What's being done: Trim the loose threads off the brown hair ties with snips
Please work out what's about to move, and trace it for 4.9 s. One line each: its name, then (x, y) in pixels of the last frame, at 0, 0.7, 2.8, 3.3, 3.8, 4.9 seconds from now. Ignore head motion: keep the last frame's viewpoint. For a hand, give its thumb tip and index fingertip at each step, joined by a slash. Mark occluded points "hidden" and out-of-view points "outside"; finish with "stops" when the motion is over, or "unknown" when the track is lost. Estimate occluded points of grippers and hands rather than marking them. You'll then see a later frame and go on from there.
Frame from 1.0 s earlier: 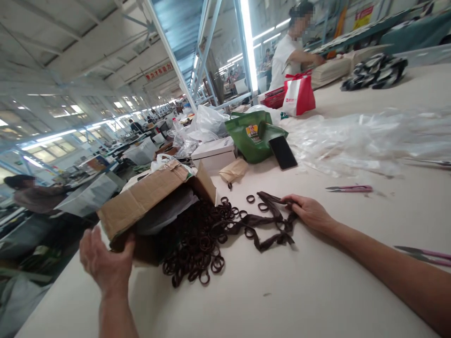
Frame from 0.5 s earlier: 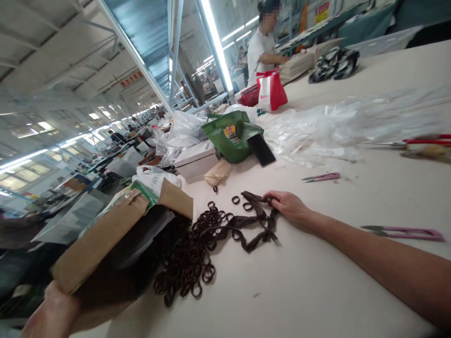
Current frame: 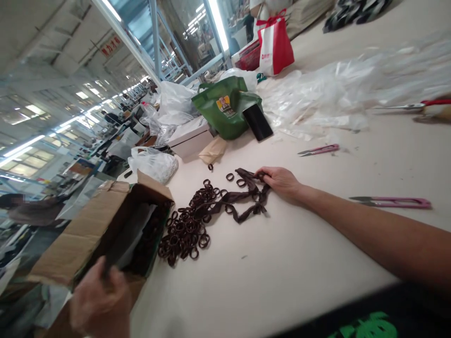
brown fabric strip: (247, 196) (251, 193) (252, 187) (239, 159) (122, 139) (188, 180)
pile of brown hair ties: (189, 227) (207, 209) (202, 222) stops
left hand: (121, 267)/(102, 254) (209, 220)/(206, 207) unknown
right hand: (263, 176)/(255, 175) (263, 177)/(256, 176) (240, 169)/(233, 163) (215, 126)/(192, 132) unknown

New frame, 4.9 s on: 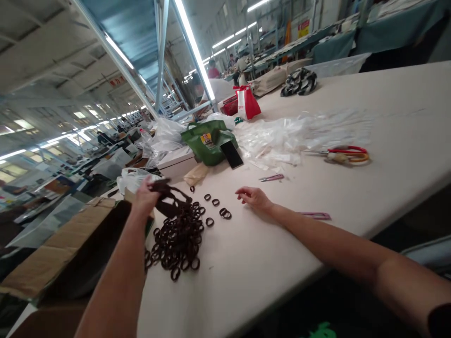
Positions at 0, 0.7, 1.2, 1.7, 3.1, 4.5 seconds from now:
brown hair tie: (223, 212) (223, 212) (225, 210) (241, 248) (246, 260) (226, 265)
pink thread snips: (315, 216) (315, 216) (315, 216) (315, 216) (315, 216) (304, 216)
left hand: (168, 194)/(161, 185) (206, 216)/(203, 209) (227, 216)/(227, 215) (241, 261)/(245, 254) (245, 262)/(242, 259) (227, 265)/(225, 265)
right hand: (238, 196)/(233, 195) (239, 199)/(235, 198) (238, 199)/(234, 199) (245, 248)/(244, 245) (247, 261)/(247, 263) (304, 217)/(301, 215)

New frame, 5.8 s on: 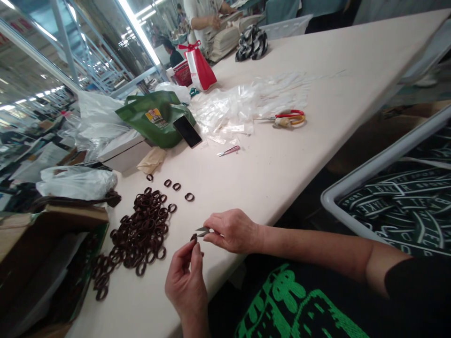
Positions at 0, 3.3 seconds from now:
brown hair tie: (194, 239) (216, 185)
pink thread snips: (207, 230) (220, 178)
right hand: (202, 238)/(208, 231) (218, 182)/(219, 183)

